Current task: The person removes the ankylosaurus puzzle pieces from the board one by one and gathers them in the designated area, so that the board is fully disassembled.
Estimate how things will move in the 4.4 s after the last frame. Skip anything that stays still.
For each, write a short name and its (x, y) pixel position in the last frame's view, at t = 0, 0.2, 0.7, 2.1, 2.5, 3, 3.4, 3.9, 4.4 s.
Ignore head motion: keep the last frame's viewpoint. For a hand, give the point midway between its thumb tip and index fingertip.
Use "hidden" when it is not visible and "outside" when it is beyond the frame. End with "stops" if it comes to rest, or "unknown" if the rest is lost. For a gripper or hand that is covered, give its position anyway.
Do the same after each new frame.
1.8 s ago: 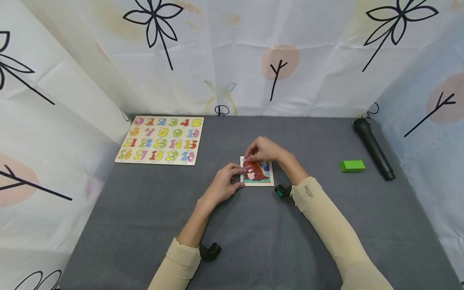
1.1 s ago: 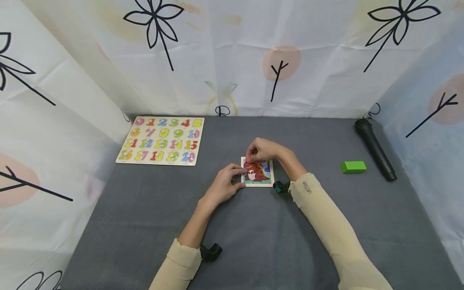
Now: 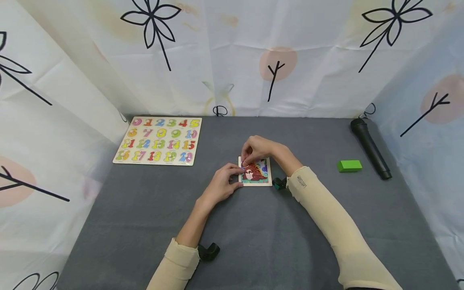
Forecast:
right hand: (242, 163) (241, 162) (246, 161) (248, 164) (250, 162) (249, 161) (252, 160) (251, 159) (246, 161)

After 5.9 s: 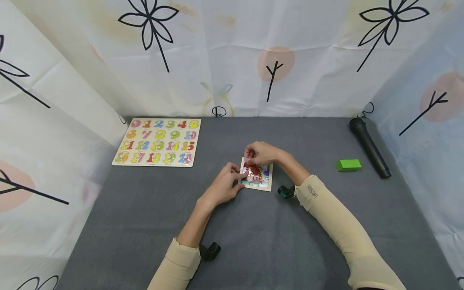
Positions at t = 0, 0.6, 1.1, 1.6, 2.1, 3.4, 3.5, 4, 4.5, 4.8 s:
pink and red corner jigsaw piece: (247, 164) (248, 162) (248, 162) (247, 161) (249, 162) (286, 152) (289, 153) (293, 155) stops
right hand: (246, 162) (246, 163) (246, 163) (244, 163) (245, 165) (284, 151) (287, 152) (291, 155) stops

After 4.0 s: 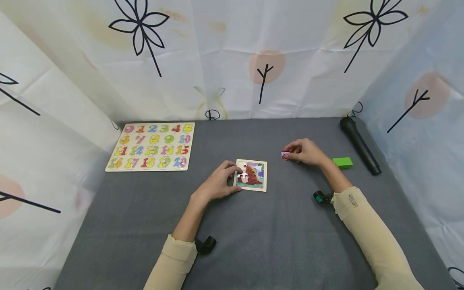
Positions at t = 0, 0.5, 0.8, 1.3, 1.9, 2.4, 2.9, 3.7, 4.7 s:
right hand: (284, 155) (284, 155) (283, 156) (282, 158) (276, 158) (245, 166) (241, 169) (241, 170) (244, 168)

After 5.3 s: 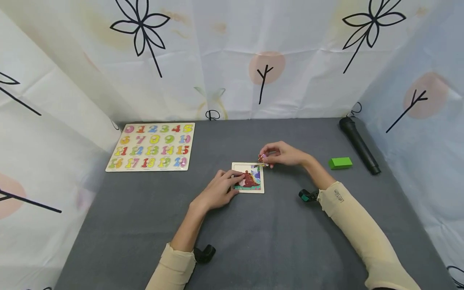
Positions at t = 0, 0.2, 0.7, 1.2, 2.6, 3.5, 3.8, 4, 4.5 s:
pink and red edge jigsaw piece: (263, 158) (278, 158) (293, 158) (293, 158) (295, 158) hidden hidden hidden hidden
right hand: (261, 160) (275, 159) (291, 157) (290, 157) (252, 170) stops

